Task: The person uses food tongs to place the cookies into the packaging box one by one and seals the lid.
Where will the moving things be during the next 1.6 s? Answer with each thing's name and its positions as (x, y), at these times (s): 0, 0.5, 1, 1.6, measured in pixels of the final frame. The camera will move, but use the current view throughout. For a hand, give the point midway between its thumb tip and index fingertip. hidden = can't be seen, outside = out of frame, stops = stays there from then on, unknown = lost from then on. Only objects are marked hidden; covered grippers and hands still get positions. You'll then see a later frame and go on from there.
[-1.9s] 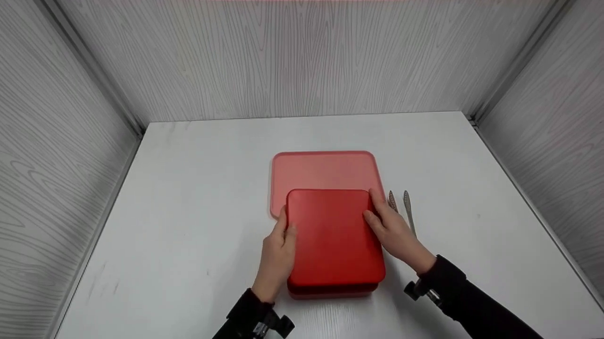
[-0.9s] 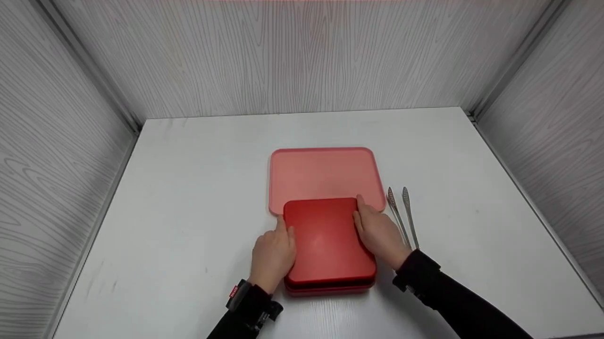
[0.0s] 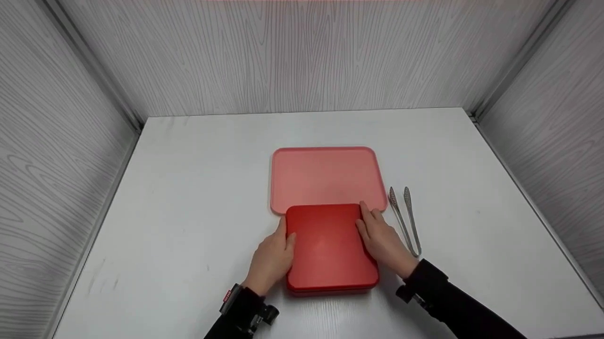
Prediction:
left hand: (288, 220) (287, 217) (314, 235) (315, 237)
right hand: (355, 208) (354, 208) (336, 237) (334, 243)

